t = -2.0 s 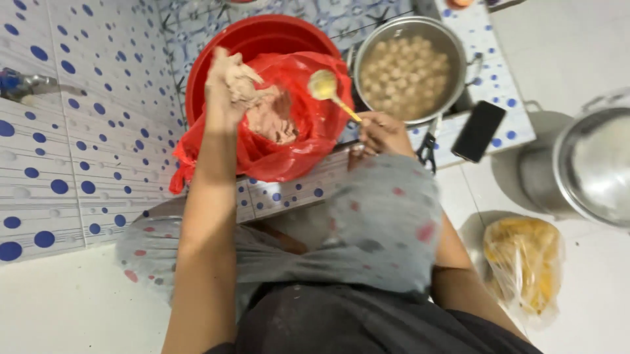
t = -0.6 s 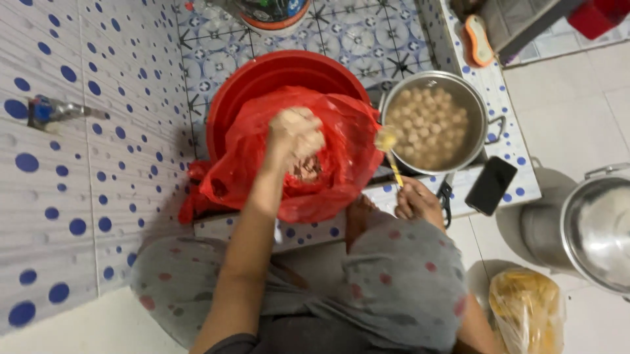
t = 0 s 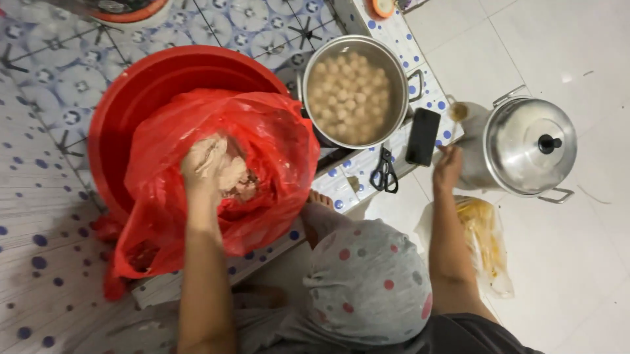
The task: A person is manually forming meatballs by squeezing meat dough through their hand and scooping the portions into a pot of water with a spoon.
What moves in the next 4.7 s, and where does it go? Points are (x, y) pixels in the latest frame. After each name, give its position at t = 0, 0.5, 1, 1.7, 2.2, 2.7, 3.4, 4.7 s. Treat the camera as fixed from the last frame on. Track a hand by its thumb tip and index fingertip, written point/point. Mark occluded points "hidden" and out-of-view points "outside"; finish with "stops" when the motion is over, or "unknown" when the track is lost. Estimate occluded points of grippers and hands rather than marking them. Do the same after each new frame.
gold spoon: (456, 126) (434, 118) (440, 100) (434, 105) (283, 110) (260, 117) (222, 148) (330, 77)
pink meat dough: (226, 169) (230, 164) (227, 165) (225, 163) (227, 160) (203, 169) (203, 173) (219, 157)
meatball: hidden hidden hidden hidden hidden hidden (209, 155) (316, 75)
left hand: (222, 142)/(217, 139) (241, 160)/(228, 163) (237, 157)/(211, 148) (244, 159)/(220, 153) (234, 144)/(225, 141) (226, 142)/(225, 150) (230, 147)/(225, 157) (206, 176)/(206, 178)
right hand: (453, 148)/(446, 148) (435, 139)/(430, 141) (430, 130)/(418, 130) (425, 137)/(408, 137) (310, 134)/(304, 133) (297, 136)/(291, 134) (269, 161)/(252, 158) (349, 89)/(339, 83)

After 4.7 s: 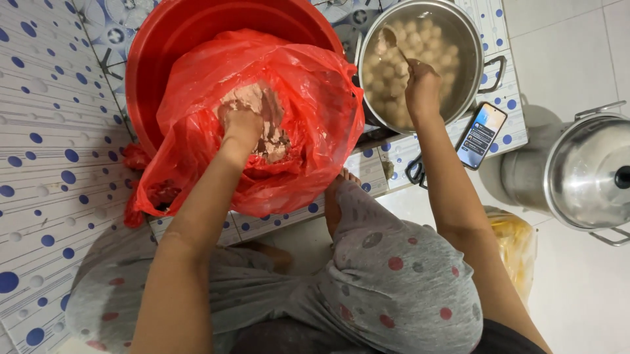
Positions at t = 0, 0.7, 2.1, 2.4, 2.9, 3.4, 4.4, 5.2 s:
gold spoon: (398, 50) (392, 82) (419, 69) (410, 70) (405, 72) (399, 72) (349, 73) (270, 116)
pink meat dough: (256, 116) (252, 120) (253, 125) (245, 127) (231, 134) (242, 129) (230, 135) (246, 126)
left hand: (239, 134)/(239, 135) (263, 119)/(256, 107) (267, 112)/(263, 107) (264, 114)/(267, 105) (247, 105)/(250, 118) (273, 113)/(246, 109) (247, 106)/(261, 114) (274, 117)/(269, 112)
right hand: (416, 69)/(407, 60) (410, 93)/(404, 91) (433, 105)/(429, 99) (426, 107)/(422, 103) (421, 109)/(417, 104) (417, 109)/(412, 104) (378, 107)/(371, 99) (311, 138)/(298, 128)

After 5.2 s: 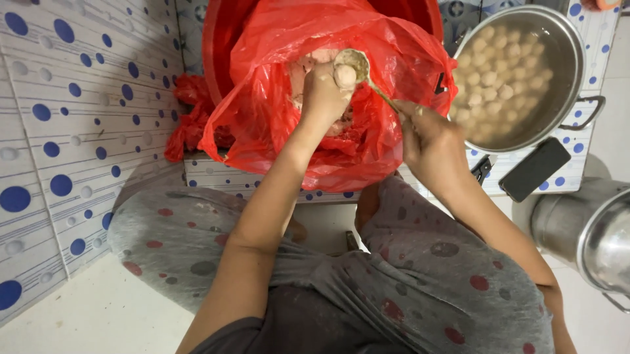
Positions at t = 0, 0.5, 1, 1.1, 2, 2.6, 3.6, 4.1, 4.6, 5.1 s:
gold spoon: (370, 84) (513, 97) (586, 62) (591, 67) (404, 89) (409, 86) (411, 88) (411, 89) (413, 62) (368, 70)
left hand: (354, 86)/(351, 79) (335, 91)/(337, 83) (307, 94)/(307, 95) (320, 93)/(320, 93) (361, 89)/(343, 86) (370, 86)/(356, 77) (374, 79)/(357, 81) (365, 82)/(360, 73) (374, 76)/(364, 62) (363, 83)/(356, 75)
right hand: (406, 119)/(397, 105) (515, 119)/(509, 124) (573, 99)/(574, 84) (575, 103)/(576, 90) (425, 129)/(419, 115) (428, 128)/(423, 114) (428, 130)/(422, 117) (429, 129)/(422, 116) (450, 108)/(443, 91) (414, 117)/(402, 98)

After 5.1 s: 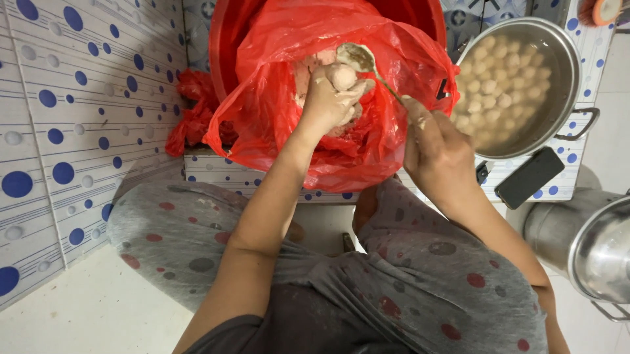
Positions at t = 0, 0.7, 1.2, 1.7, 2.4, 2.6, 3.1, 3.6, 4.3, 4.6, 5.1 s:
gold spoon: (375, 74) (489, 121) (534, 139) (383, 125) (400, 119) (427, 98) (439, 97) (437, 96) (427, 101) (425, 100) (438, 75)
pink meat dough: (329, 87) (331, 86) (336, 84) (348, 93) (335, 88) (337, 92) (339, 90) (342, 90) (346, 92) (346, 89) (339, 88)
meatball: (342, 77) (482, 100) hidden hidden hidden hidden hidden hidden hidden hidden hidden
left hand: (367, 86)/(360, 79) (348, 89)/(339, 86) (352, 91)/(341, 93) (362, 68)/(353, 67) (361, 79)/(357, 70) (370, 85)/(352, 87) (378, 86)/(371, 78) (360, 74)/(365, 83) (368, 72)/(366, 89) (380, 90)/(376, 76) (379, 75)/(371, 84)
right hand: (418, 121)/(407, 102) (495, 154)/(492, 149) (527, 174)/(529, 162) (418, 148)/(409, 141) (429, 148)/(421, 141) (443, 140)/(435, 135) (438, 145)/(435, 137) (437, 143)/(437, 139) (432, 144)/(429, 140) (430, 145)/(428, 139) (458, 121)/(454, 115)

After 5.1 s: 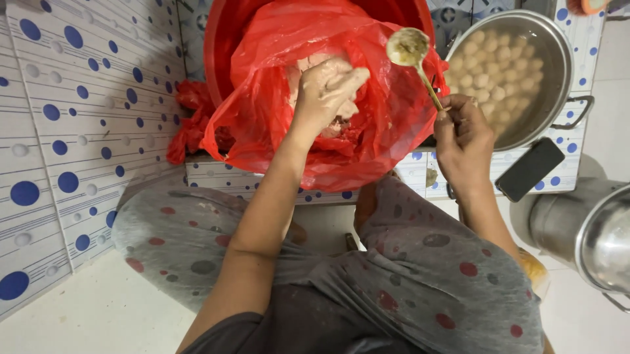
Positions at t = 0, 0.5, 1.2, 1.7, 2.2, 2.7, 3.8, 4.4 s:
gold spoon: (420, 69) (370, 77) (433, 94) (491, 75) (374, 116) (378, 124) (394, 104) (396, 101)
pink meat dough: (325, 87) (324, 91) (324, 83) (325, 83) (354, 89) (349, 91) (329, 91) (325, 87)
meatball: hidden (336, 81) (422, 73) hidden hidden hidden hidden hidden
left hand: (362, 72)/(356, 81) (365, 90)/(361, 84) (343, 96)/(339, 93) (341, 87)/(334, 87) (377, 94)/(357, 83) (351, 79)/(351, 82) (356, 87)/(345, 88) (348, 89)/(339, 97)
right hand: (443, 113)/(439, 107) (408, 113)/(402, 100) (454, 124)/(451, 119) (495, 106)/(492, 99) (397, 132)/(394, 128) (398, 144)/(392, 142) (414, 137)/(409, 129) (419, 131)/(411, 127)

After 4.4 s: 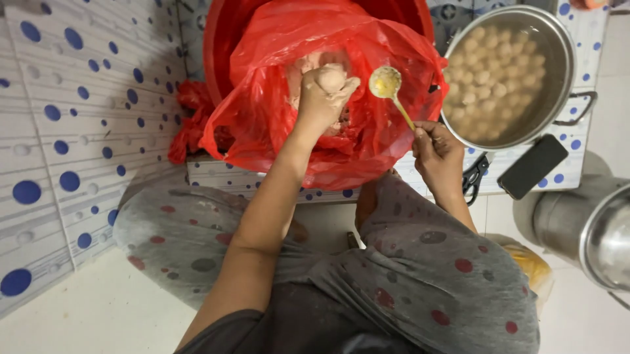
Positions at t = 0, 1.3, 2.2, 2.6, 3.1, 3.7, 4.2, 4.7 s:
gold spoon: (396, 99) (386, 64) (393, 101) (489, 98) (454, 80) (378, 116) (378, 109) (410, 80)
pink meat dough: (323, 87) (321, 81) (319, 83) (323, 82) (328, 83) (339, 81) (323, 86) (324, 86)
meatball: hidden hidden (377, 85) (478, 86) hidden hidden hidden hidden
left hand: (347, 89)/(337, 96) (368, 81)/(358, 71) (334, 98)/(331, 92) (329, 87)/(329, 96) (355, 77)/(338, 76) (385, 92)/(376, 94) (330, 66)/(331, 72) (363, 85)/(353, 81)
right hand: (419, 129)/(412, 126) (423, 105)/(417, 91) (421, 126)/(415, 121) (497, 128)/(491, 122) (472, 119)/(468, 115) (401, 125)/(394, 124) (408, 135)/(401, 126) (435, 117)/(427, 112)

